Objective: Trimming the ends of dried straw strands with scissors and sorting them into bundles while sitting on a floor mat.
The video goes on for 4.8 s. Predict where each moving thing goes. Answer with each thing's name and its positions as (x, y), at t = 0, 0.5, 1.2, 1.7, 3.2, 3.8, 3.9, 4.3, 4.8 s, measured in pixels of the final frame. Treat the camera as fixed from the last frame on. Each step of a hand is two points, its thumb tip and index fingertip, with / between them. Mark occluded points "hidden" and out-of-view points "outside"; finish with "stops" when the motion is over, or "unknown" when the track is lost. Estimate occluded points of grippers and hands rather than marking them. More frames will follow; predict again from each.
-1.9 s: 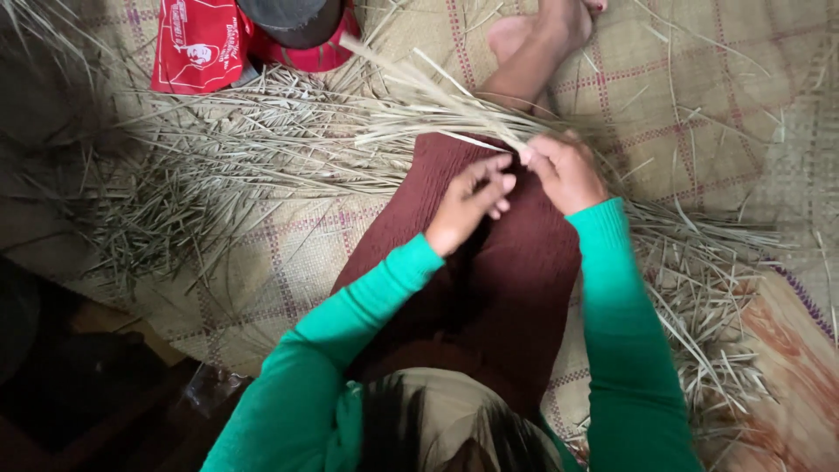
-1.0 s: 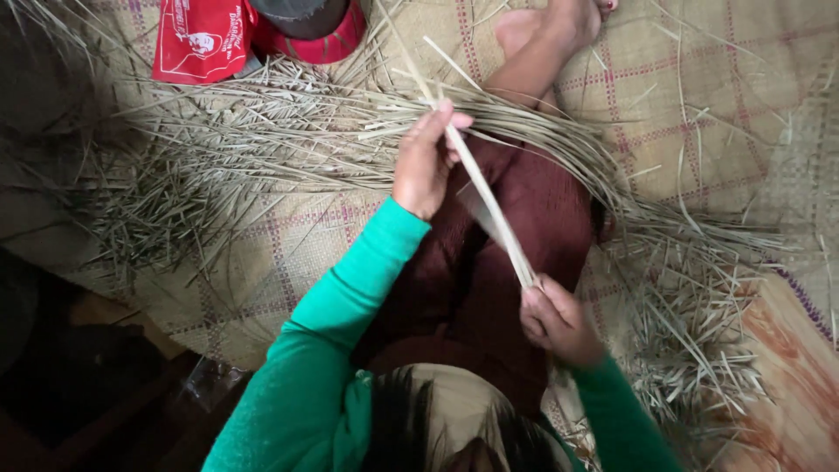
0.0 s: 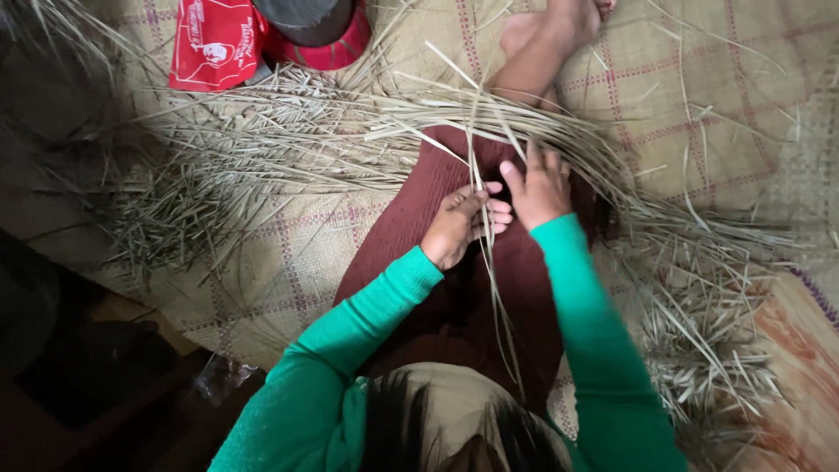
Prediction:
small bunch of straw strands: (485, 223) (489, 223) (473, 218) (488, 220) (413, 201) (362, 140) (361, 146) (484, 182) (509, 172)
left hand: (482, 192)/(497, 189) (484, 212)/(495, 215) (474, 204)/(465, 201) (489, 219)/(489, 207) (437, 222)/(444, 218) (410, 154)/(415, 155) (426, 159)/(435, 153) (472, 222)/(475, 226) (467, 242)/(467, 249)
right hand: (513, 168)/(529, 147) (493, 219)/(495, 205) (484, 218)/(485, 212) (488, 231)/(491, 225) (640, 144)/(642, 142) (518, 340)/(495, 314) (477, 340)/(456, 294) (504, 184)/(473, 181) (508, 185)/(491, 185)

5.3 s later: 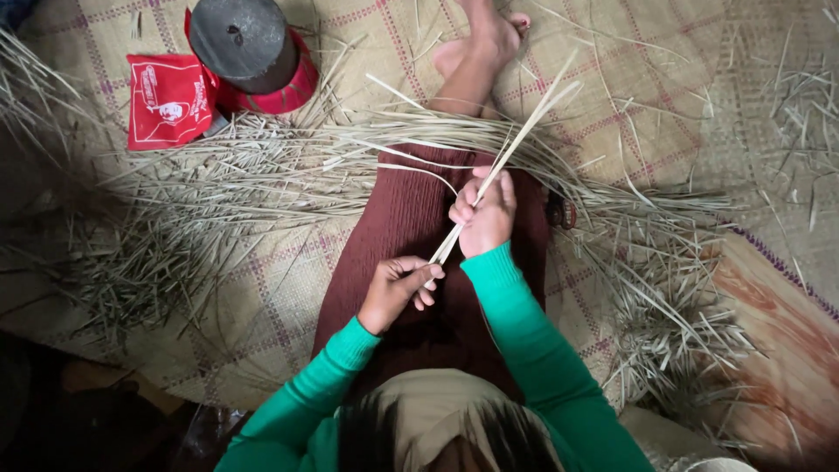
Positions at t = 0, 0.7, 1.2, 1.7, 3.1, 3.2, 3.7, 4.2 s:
small bunch of straw strands: (496, 170) (496, 182) (493, 183) (477, 169) (297, 190) (237, 194) (209, 188) (287, 191)
short bent straw strand: hidden hidden hidden hidden (403, 185) (403, 185) (446, 160) (481, 140)
left hand: (437, 269)/(438, 274) (423, 266)/(429, 267) (402, 263)/(410, 258) (360, 245)/(360, 213) (296, 226)/(305, 219) (263, 229)/(276, 224) (239, 226)/(254, 215) (297, 223)/(307, 216)
right hand: (496, 173)/(479, 171) (527, 150)/(500, 149) (560, 124)/(539, 128) (573, 120)/(553, 116) (531, 148)/(487, 147) (440, 216)/(428, 205) (517, 202)/(524, 210) (483, 178)/(483, 177)

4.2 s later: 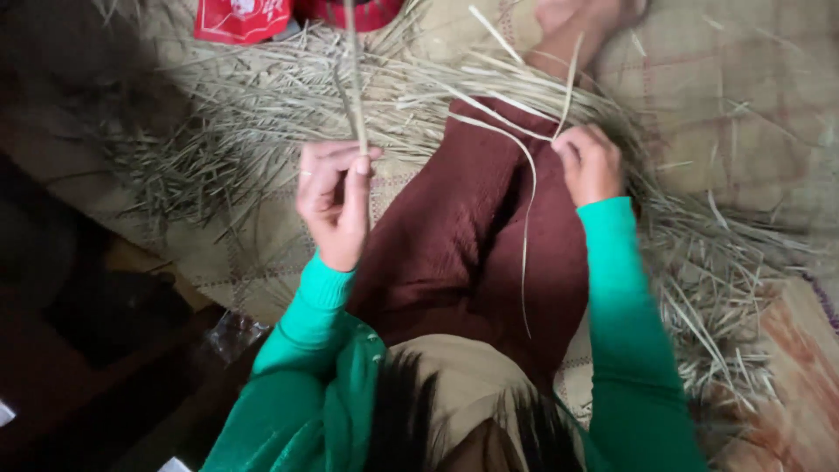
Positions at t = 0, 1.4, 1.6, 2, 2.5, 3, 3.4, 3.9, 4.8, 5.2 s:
small bunch of straw strands: (359, 118) (484, 141) (509, 147) (522, 166) (524, 168) (537, 193) (597, 187) (602, 179) (562, 192) (534, 199)
thin curved straw strand: (534, 190) (557, 170) (571, 141) (559, 123) (570, 156) (594, 208) hidden hidden hidden hidden
short bent straw strand: (568, 98) (557, 78) (557, 78) (557, 78) (557, 78) (557, 78) hidden hidden hidden hidden
left hand: (364, 157)/(375, 152) (473, 174)/(489, 170) (492, 175)/(506, 171) (495, 190)/(512, 185) (497, 198)/(511, 192) (513, 213)/(523, 214) (523, 274)/(528, 274) (521, 279)/(514, 280) (481, 234)/(487, 241) (464, 223)/(473, 228)
right hand: (556, 143)/(556, 142) (599, 137)/(579, 131) (539, 172)/(529, 165) (510, 174)/(499, 159) (518, 177)/(504, 166) (515, 211)/(484, 230) (598, 167)/(570, 193) (632, 156)/(585, 148) (604, 165)/(591, 157) (644, 154)/(605, 149)

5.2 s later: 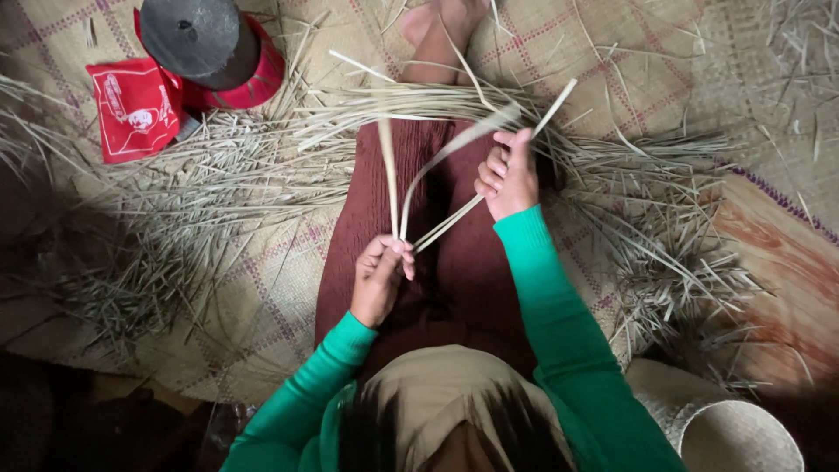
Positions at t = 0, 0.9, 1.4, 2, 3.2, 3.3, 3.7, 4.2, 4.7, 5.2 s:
small bunch of straw strands: (452, 203) (467, 194) (468, 195) (442, 203) (442, 215) (443, 214) (440, 223) (452, 191) (455, 218) (470, 205)
left hand: (398, 245)/(409, 247) (412, 252)/(415, 259) (403, 245)/(405, 257) (402, 242)/(406, 256) (403, 248)/(404, 248) (401, 246)/(402, 244) (402, 250)/(405, 247) (426, 246)/(426, 240) (423, 246)/(426, 263) (413, 263)/(415, 272)
right hand: (530, 132)/(499, 139) (539, 144)/(498, 147) (572, 155)/(514, 138) (548, 149)/(494, 129) (506, 159)/(489, 171) (511, 157)/(493, 171) (540, 157)/(522, 156) (449, 189)/(440, 174) (480, 155)/(467, 183) (509, 150)/(488, 168)

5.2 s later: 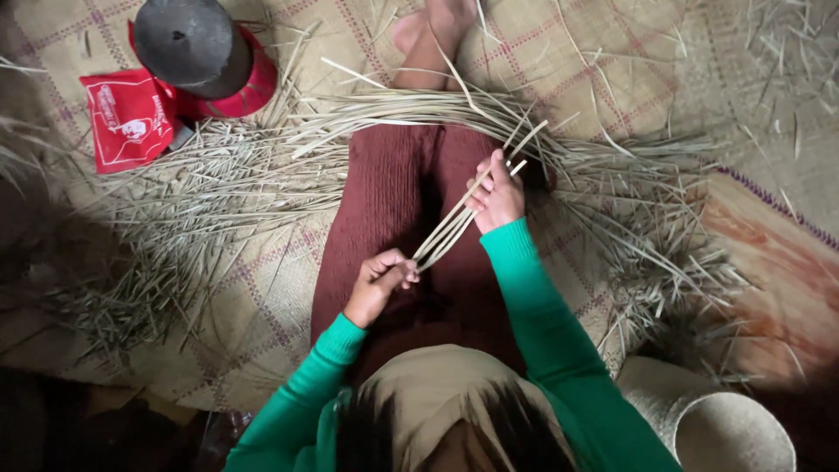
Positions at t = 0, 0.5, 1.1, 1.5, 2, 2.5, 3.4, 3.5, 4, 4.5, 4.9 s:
small bunch of straw strands: (465, 207) (473, 197) (310, 152) (444, 117) (371, 186) (253, 190) (344, 138) (339, 138) (308, 143) (409, 159) (415, 179)
long wavy straw strand: hidden hidden (526, 141) (408, 226) (397, 238) (409, 232) (381, 230) stops
pale flat straw strand: hidden hidden hidden hidden hidden hidden (402, 134) (404, 138) (561, 58) (451, 147) (440, 162)
left hand: (410, 265)/(412, 275) (375, 254)/(380, 261) (290, 223)/(295, 225) (409, 170)/(427, 177) (226, 183)/(247, 183) (191, 212)/(208, 212) (333, 177)/(342, 177) (329, 176)/(339, 175) (316, 188)/(320, 184) (413, 220)/(418, 218) (409, 244)/(415, 242)
right hand: (502, 152)/(482, 170) (557, 138)/(537, 148) (592, 121)/(577, 83) (454, 196)/(439, 146) (570, 194)/(548, 188) (544, 219)/(564, 198) (431, 149)/(432, 145) (432, 154)/(433, 157) (622, 80)/(613, 87) (438, 228)/(430, 227) (429, 237)/(423, 235)

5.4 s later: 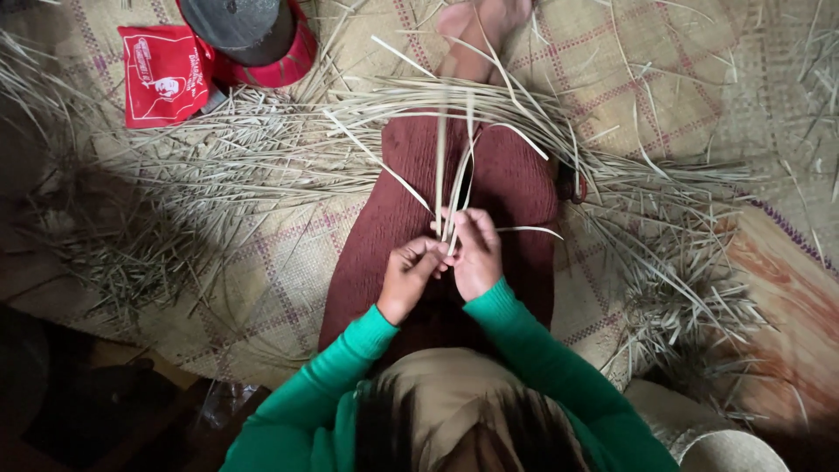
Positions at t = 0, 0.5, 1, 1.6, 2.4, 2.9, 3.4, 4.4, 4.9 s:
small bunch of straw strands: (452, 184) (476, 172) (491, 162) (491, 167) (402, 172) (399, 168) (484, 181) (488, 249) (471, 261)
left hand: (442, 250)/(449, 253) (450, 267)/(457, 276) (448, 267)/(452, 278) (441, 260)/(449, 270) (408, 236)/(420, 236) (407, 239)/(416, 238) (435, 246)/(440, 251) (403, 240)/(404, 222) (385, 232)/(380, 202)
right hand: (459, 215)/(457, 216) (492, 157)/(489, 161) (523, 129)/(521, 132) (555, 95)/(523, 88) (489, 133)/(490, 122) (478, 118)/(481, 114) (460, 201)/(436, 205) (570, 256)/(570, 255) (580, 151)/(579, 140)

